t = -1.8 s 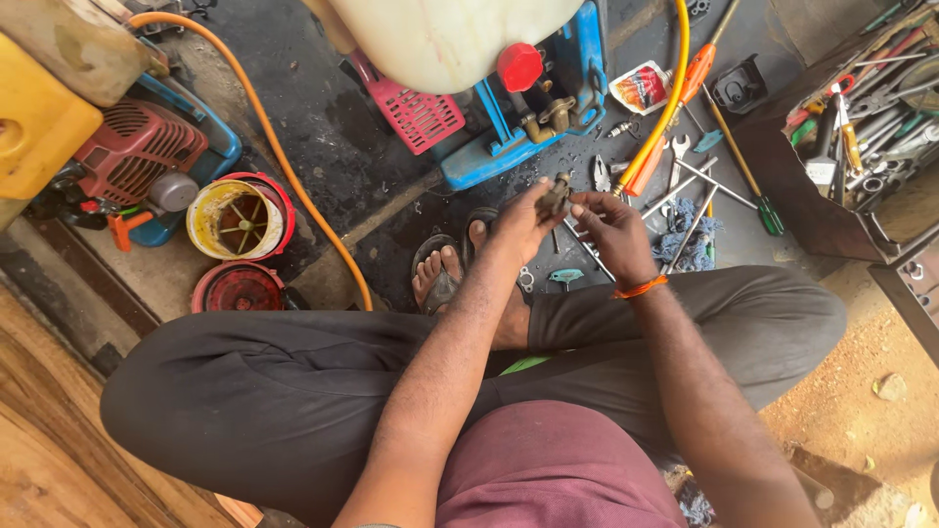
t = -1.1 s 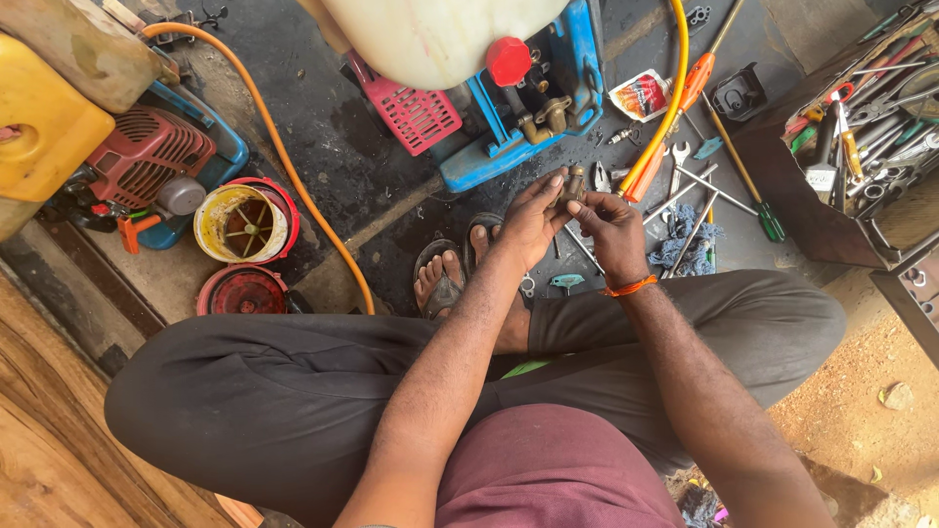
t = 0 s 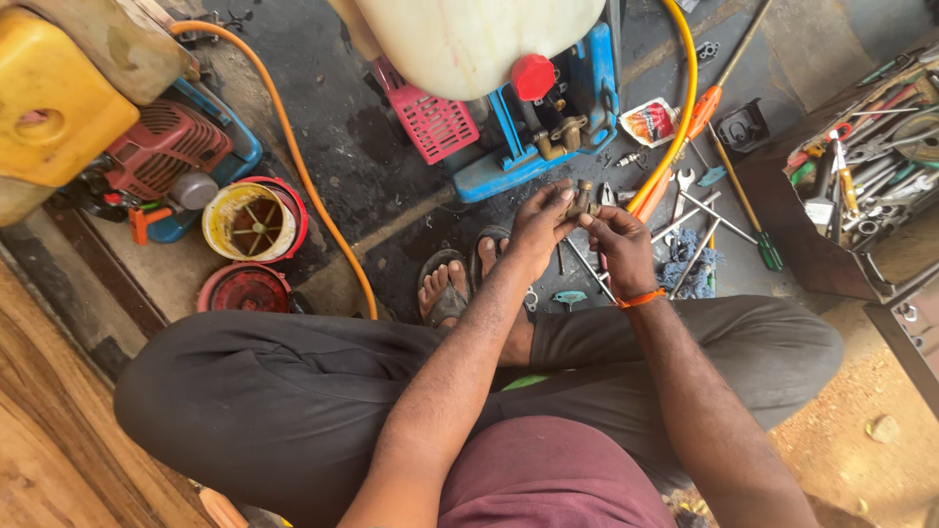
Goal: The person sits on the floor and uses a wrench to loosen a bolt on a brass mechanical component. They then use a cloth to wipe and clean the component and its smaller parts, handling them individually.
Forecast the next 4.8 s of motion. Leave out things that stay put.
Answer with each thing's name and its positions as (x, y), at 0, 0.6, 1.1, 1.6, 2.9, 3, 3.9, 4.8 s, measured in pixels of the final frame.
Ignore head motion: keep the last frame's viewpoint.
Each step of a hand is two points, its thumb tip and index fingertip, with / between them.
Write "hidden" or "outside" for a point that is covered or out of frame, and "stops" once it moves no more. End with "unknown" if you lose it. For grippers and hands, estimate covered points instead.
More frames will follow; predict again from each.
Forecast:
brass pump valve body: (580, 202) (565, 192) (560, 194) (559, 196) (568, 196) (568, 196) (563, 203) (574, 206)
small metal sleeve: hidden (604, 213) (567, 235) (545, 252) hidden hidden hidden hidden
slim steel wrench: hidden hidden hidden hidden hidden hidden (626, 212) (579, 224)
left hand: (564, 193)/(571, 185) (561, 182)/(563, 177) (543, 172)/(561, 177) (545, 177)/(564, 184) (553, 174)/(569, 185) (552, 174)/(567, 185) (544, 174)/(568, 181) (563, 158)/(572, 197)
right hand: (585, 219)/(585, 214) (605, 217)/(600, 221) (555, 259)/(548, 257) (620, 233)/(638, 233) (625, 229)/(634, 227) (623, 230)/(633, 228) (640, 209)/(622, 214) (580, 231)/(577, 240)

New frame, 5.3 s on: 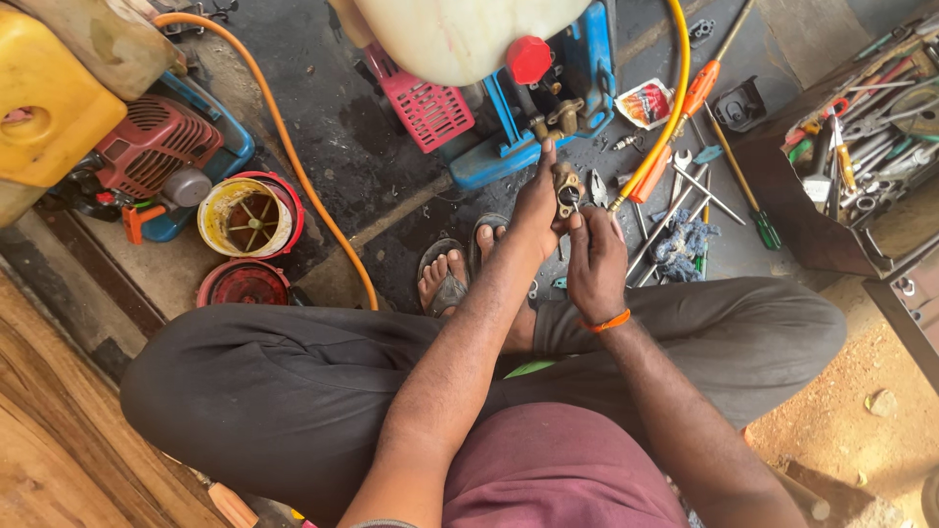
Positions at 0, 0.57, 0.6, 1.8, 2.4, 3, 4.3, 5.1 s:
brass pump valve body: (568, 191) (560, 188) (560, 187) (569, 185) (569, 185) (585, 200) (676, 215) (683, 201)
blue cleaning rag: (679, 246) (679, 246) (679, 246) (671, 254) (704, 217) (654, 219) (862, 313) (829, 240)
black rubber seal ring: hidden (606, 202) (607, 202) (642, 68) stops
left hand: (544, 145)/(567, 175) (548, 143)/(560, 177) (546, 143)/(560, 177) (554, 154)/(568, 176) (557, 149)/(573, 175) (577, 165)/(588, 189) (680, 147)/(687, 200) (710, 146)/(682, 198)
right hand: (575, 221)/(570, 224) (603, 219)/(591, 214) (604, 219)/(592, 215) (675, 227)/(691, 224) (744, 193)/(728, 197) (642, 230)/(649, 204) (849, 273)/(886, 227) (688, 289)/(700, 244)

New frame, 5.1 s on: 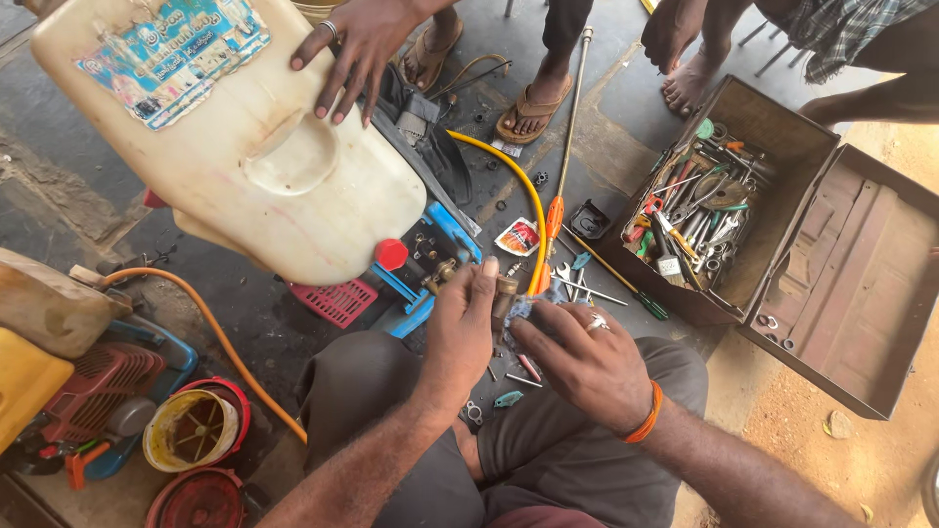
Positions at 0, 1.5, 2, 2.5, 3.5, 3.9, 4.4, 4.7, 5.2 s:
brass pump valve body: (502, 298) (534, 354) (505, 339) (511, 337) (484, 310) (491, 301) (460, 282) (470, 289) (477, 291)
blue cleaning rag: (536, 305) (577, 443) (568, 321) (564, 447) (517, 337) (610, 385) (495, 285) (500, 306) (488, 311)
left hand: (496, 261)/(505, 295) (530, 321)/(523, 313) (493, 288)/(513, 331) (501, 305)/(502, 292) (472, 280)/(477, 283) (483, 282)/(489, 275) (475, 271)/(471, 274) (480, 267)/(490, 285) (483, 276)/(490, 294)
right hand: (541, 356)/(520, 324) (560, 368)/(554, 390) (541, 375)/(512, 352) (552, 365)/(525, 360) (500, 368)/(491, 337) (600, 293)/(581, 282) (491, 320)/(492, 286) (502, 336)/(501, 319) (499, 344)/(486, 318)

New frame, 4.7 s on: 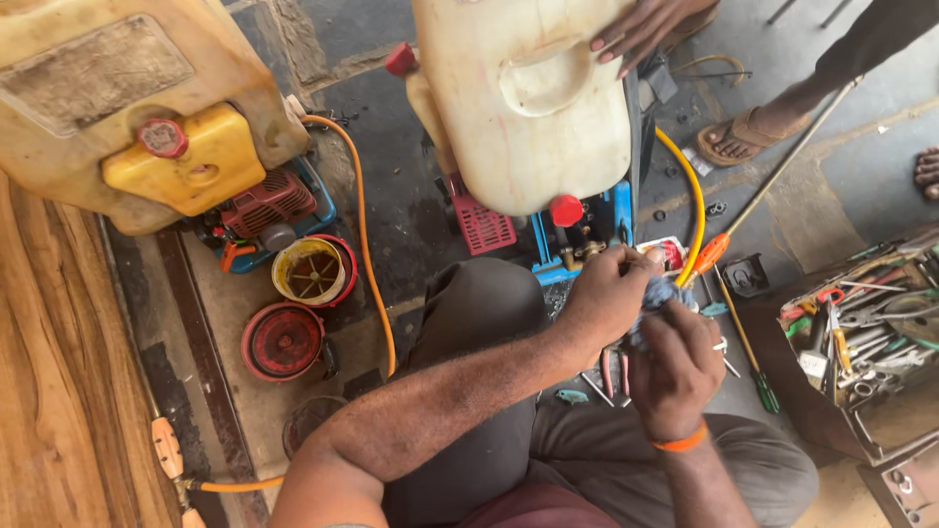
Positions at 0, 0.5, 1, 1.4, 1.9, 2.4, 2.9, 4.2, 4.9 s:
brass pump valve body: (631, 270) (631, 276) (655, 283) (633, 290) (625, 314) (623, 284) (644, 294) (652, 317) (661, 326)
blue cleaning rag: (663, 299) (649, 297) (710, 310) (650, 323) (673, 270) (667, 265) (712, 321) (675, 311) (683, 322)
left hand: (659, 255)/(649, 277) (649, 265)/(639, 286) (679, 269)/(667, 267) (640, 250)/(653, 236) (657, 274)/(661, 280) (641, 241)/(651, 252) (642, 250)/(658, 280) (666, 268)/(660, 286) (685, 287)/(666, 251)
right hand: (646, 328)/(660, 311) (638, 332)/(646, 302) (697, 321)/(716, 289) (625, 334)/(649, 332) (669, 294)/(677, 273) (626, 302)/(651, 265) (721, 300)/(723, 307) (663, 322)/(661, 305) (667, 322)/(656, 306)

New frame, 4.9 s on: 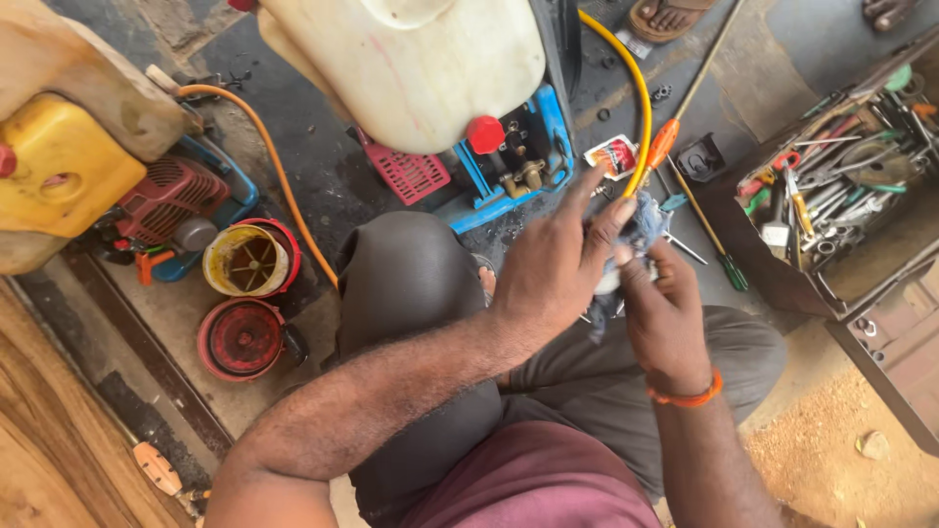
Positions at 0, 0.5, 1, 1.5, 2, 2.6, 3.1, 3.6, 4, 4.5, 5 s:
brass pump valve body: (610, 252) (638, 253) (679, 222) (660, 245) (570, 217) (497, 246) (502, 238) (490, 241) stops
blue cleaning rag: (634, 242) (657, 218) (627, 250) (617, 235) (707, 223) (650, 272) (622, 268) (626, 276) (598, 308) (604, 263) (589, 295)
small metal sleeve: hidden hidden hidden hidden (507, 275) (507, 275) (507, 275) (520, 265) (532, 257) (550, 244) (541, 274)
left hand: (623, 208)/(600, 168) (618, 225)/(578, 155) (645, 230)/(588, 128) (616, 182)/(565, 121) (587, 217)/(573, 211) (503, 242)/(498, 237) (514, 241)/(509, 231) (514, 274)/(516, 269) (527, 276)/(532, 264) (528, 236)/(551, 240) (518, 264)/(541, 275)
right hand: (617, 246)/(603, 230) (665, 197)/(637, 183) (634, 259)/(606, 238) (594, 256)/(610, 265) (717, 205)/(709, 201) (662, 271)/(669, 257) (632, 262)/(640, 245) (616, 279)/(626, 259) (588, 318)/(601, 309) (610, 253)/(596, 219) (592, 272)/(596, 254)

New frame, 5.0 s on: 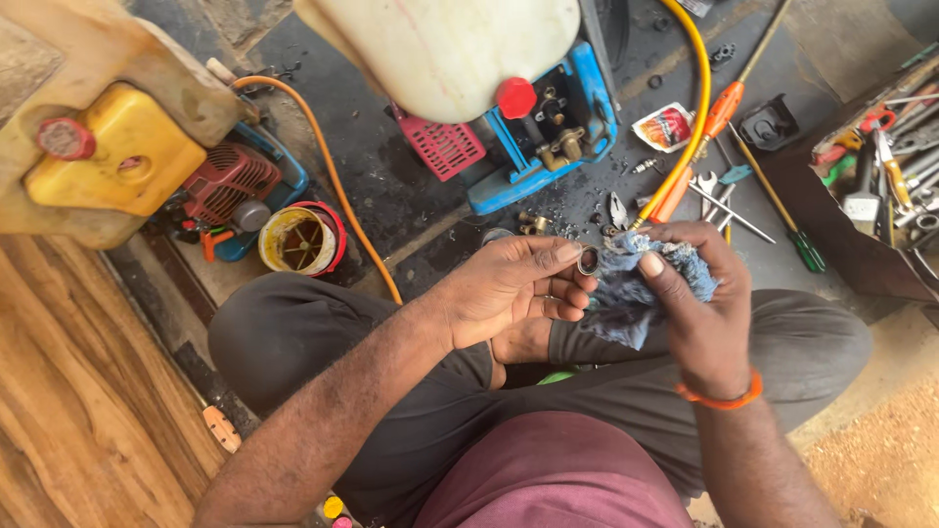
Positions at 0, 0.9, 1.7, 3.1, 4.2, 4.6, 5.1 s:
blue cleaning rag: (640, 286) (618, 285) (627, 298) (579, 367) (577, 397) (586, 428) (562, 333)
small metal sleeve: (588, 261) (573, 262) (549, 270) hidden hidden hidden hidden
left hand: (565, 250)/(589, 263) (554, 263)/(581, 257) (540, 259)/(556, 244) (557, 294)/(565, 244) (564, 338)/(533, 284) (548, 353)/(521, 326) (551, 280)/(557, 283)
right hand: (645, 261)/(650, 242) (634, 255)/(631, 237) (641, 256)/(629, 250) (602, 301)/(575, 294) (593, 330)/(569, 343) (583, 382)/(544, 386) (578, 344)/(547, 305)

